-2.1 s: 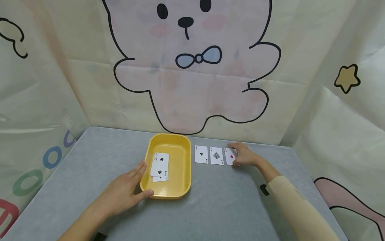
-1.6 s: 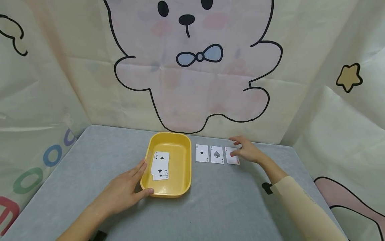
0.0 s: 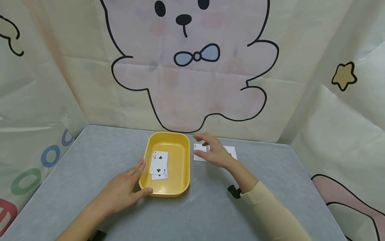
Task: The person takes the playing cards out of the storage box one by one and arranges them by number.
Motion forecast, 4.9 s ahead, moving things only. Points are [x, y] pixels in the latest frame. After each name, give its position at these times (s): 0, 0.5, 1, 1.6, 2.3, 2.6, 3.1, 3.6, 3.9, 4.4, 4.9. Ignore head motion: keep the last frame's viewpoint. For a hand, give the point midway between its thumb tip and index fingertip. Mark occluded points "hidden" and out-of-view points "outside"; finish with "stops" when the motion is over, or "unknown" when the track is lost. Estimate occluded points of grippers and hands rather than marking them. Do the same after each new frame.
right hand: [195, 145] [178, 151] [162, 155] [155, 158] [156, 165] stops

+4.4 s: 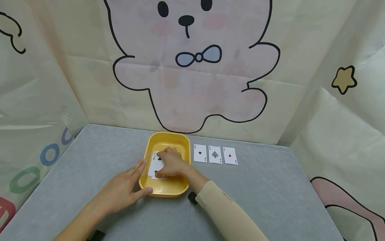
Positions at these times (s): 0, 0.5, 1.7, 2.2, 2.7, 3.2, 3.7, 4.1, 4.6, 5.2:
two of clubs card: [157, 164] [157, 165] [158, 161] [164, 160] [173, 159] [186, 160] [198, 164] [202, 170] [201, 174] [201, 174]
right hand: [157, 166] [157, 167] [157, 163] [163, 162] [171, 160] [185, 162] [197, 165] [202, 171] [202, 175] [201, 176]

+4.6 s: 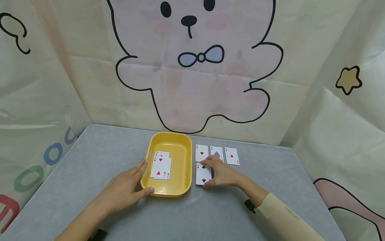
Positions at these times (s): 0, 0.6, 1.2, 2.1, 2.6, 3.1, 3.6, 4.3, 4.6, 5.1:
right hand: [204, 176] [203, 176] [204, 167] [182, 154] [166, 153] [160, 153] [158, 163] [157, 168] stops

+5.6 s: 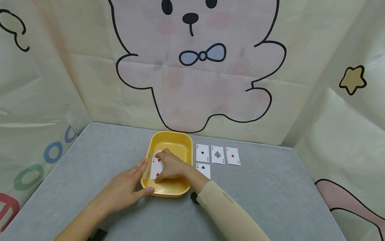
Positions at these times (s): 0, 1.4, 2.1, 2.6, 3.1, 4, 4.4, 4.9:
two of hearts card: [159, 167] [175, 158] [190, 161] [203, 165] [215, 171] [221, 177] stops
right hand: [156, 169] [172, 159] [188, 162] [201, 167] [213, 173] [220, 179] stops

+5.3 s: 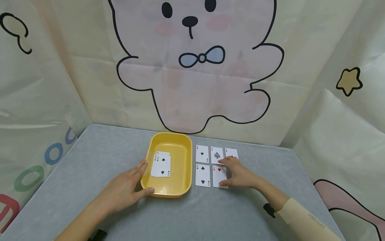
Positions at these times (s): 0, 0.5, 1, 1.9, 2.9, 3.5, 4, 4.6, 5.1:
right hand: [221, 174] [215, 162] [204, 156] [178, 155] [157, 159] [159, 167] [160, 168] [159, 166] [159, 165]

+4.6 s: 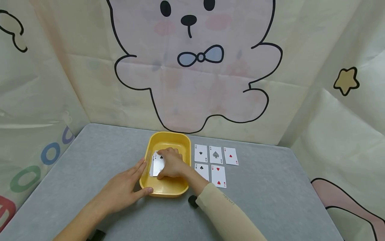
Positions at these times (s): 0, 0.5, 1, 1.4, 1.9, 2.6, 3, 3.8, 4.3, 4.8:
two of spades card: [161, 165] [161, 164] [161, 161] [165, 159] [175, 157] [192, 162] [200, 167] [227, 170] [235, 172] [236, 176]
right hand: [158, 166] [158, 164] [159, 162] [162, 159] [173, 157] [189, 162] [197, 169] [224, 171] [233, 174] [235, 178]

